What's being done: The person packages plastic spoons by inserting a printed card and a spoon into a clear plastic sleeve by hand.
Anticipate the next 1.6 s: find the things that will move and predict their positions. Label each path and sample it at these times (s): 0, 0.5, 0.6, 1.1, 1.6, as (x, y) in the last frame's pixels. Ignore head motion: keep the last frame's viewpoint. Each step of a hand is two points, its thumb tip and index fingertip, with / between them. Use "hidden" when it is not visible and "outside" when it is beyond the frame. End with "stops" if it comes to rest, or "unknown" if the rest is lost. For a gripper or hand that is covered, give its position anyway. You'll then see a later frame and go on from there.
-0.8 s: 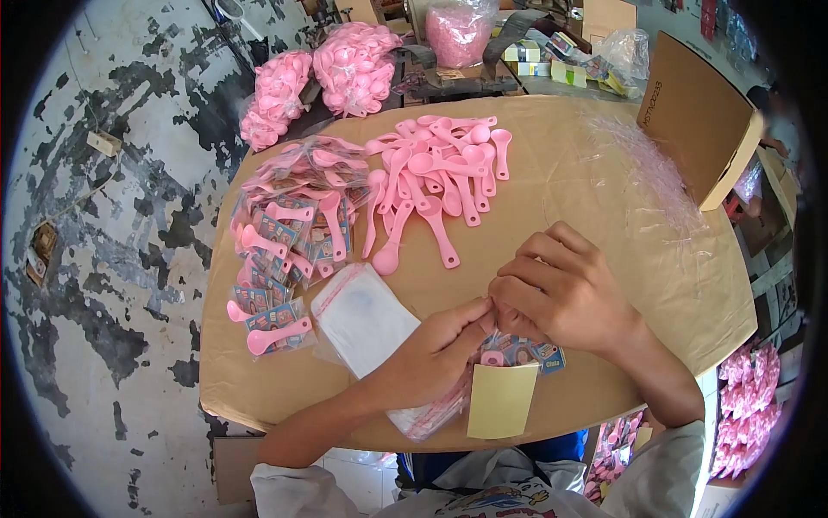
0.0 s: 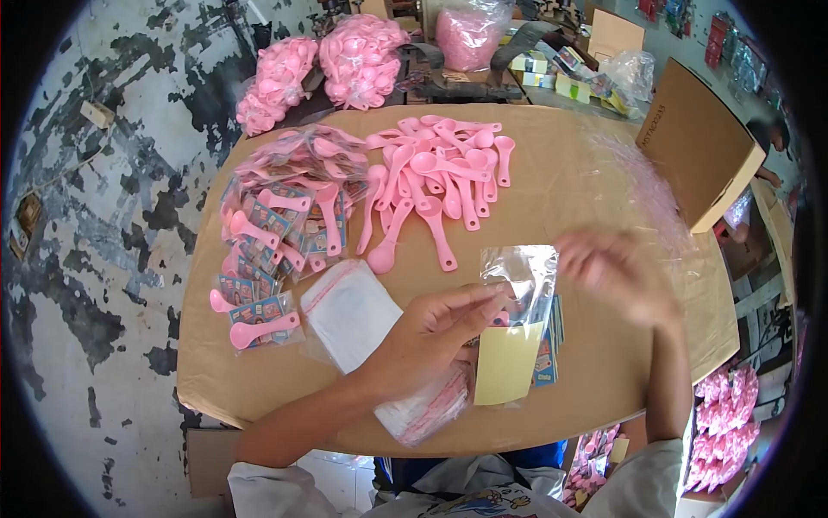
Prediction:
clear plastic sleeve with yellow-backed card and pink spoon: (511, 347) (505, 333) (504, 327) (502, 334) (502, 336)
left hand: (494, 313)/(513, 304) (485, 294)/(503, 286) (484, 290)/(499, 280) (479, 296)/(489, 293) (487, 312)/(482, 304)
right hand: (583, 252)/(572, 244) (523, 296)/(508, 282) (525, 293)/(508, 278) (545, 302)/(520, 295) (548, 313)/(523, 309)

